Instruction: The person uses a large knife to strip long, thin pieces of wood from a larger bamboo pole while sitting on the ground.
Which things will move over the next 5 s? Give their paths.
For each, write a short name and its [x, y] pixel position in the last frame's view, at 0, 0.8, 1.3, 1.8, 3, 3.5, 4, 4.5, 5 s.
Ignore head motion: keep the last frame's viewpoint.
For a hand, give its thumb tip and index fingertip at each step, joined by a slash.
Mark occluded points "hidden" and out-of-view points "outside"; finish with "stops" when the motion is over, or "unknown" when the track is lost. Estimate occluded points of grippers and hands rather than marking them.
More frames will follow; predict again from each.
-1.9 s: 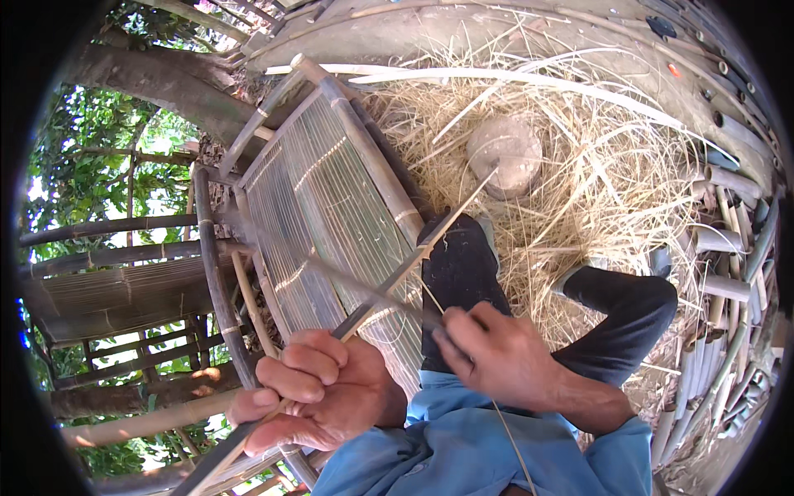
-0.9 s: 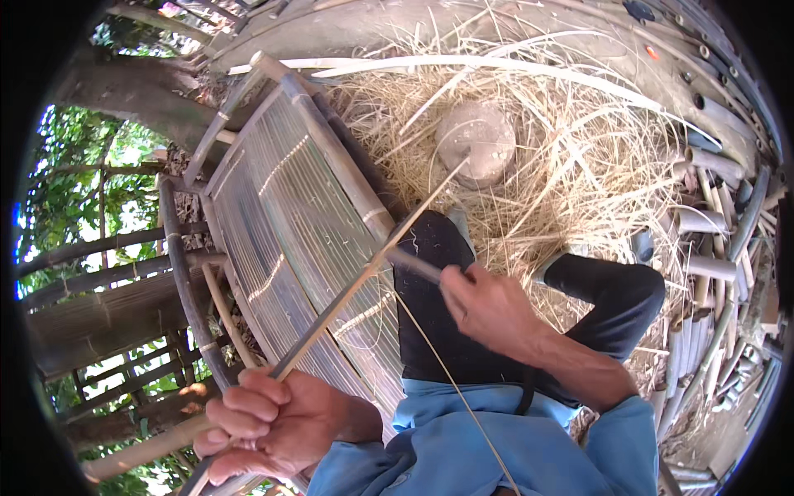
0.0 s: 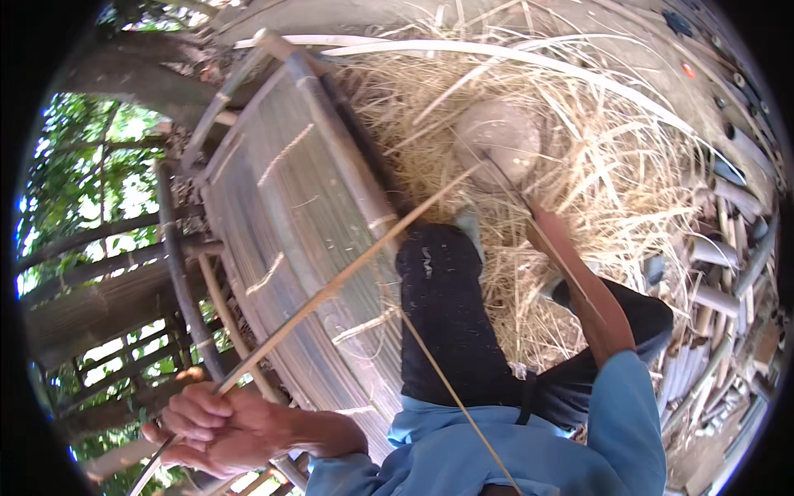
long thin bamboo strip: [310, 305] [345, 422] [341, 371] [334, 295] [365, 445] [368, 415] [387, 319] [380, 351] [406, 440]
large knife with black handle: [514, 192] [396, 345] [438, 241] [495, 204] [341, 412] [412, 284] [509, 219] [485, 212] [404, 325]
left hand: [165, 464]/[165, 438] outside outside [166, 472]/[160, 455] outside outside outside outside outside
right hand: [528, 222]/[528, 206] [444, 387]/[449, 380] [475, 289]/[483, 286] [509, 235]/[507, 221] [453, 436]/[445, 423] [473, 337]/[480, 329] [506, 243]/[509, 232] [505, 259]/[513, 245] [478, 383]/[486, 377]

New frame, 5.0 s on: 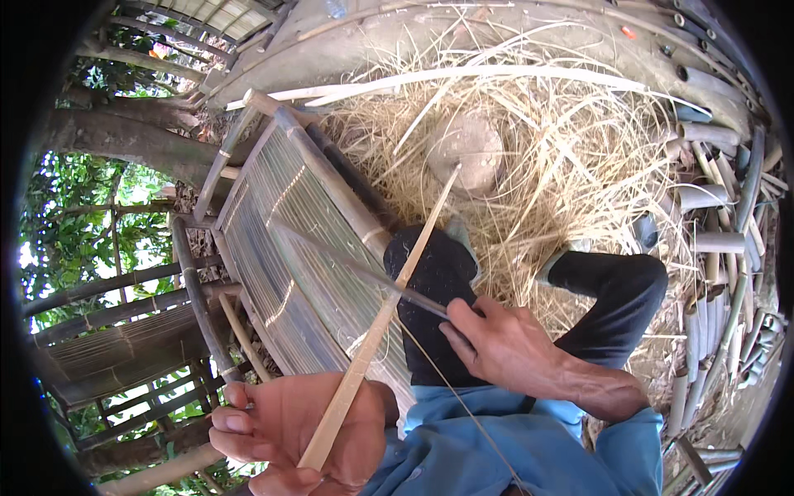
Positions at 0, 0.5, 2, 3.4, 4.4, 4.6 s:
long thin bamboo strip: [372, 340] [309, 338] [355, 201] [394, 187] stops
large knife with black handle: [385, 283] hidden [530, 133] [501, 124] [496, 109] [538, 132]
left hand: outside/[305, 482] [255, 481]/[248, 424] [400, 169]/[395, 168] [416, 175]/[412, 179] stops
right hand: [460, 330]/[465, 321] [521, 245]/[525, 239] [528, 197]/[540, 194] [513, 159]/[522, 147] [507, 150]/[517, 145] [513, 144]/[525, 135]

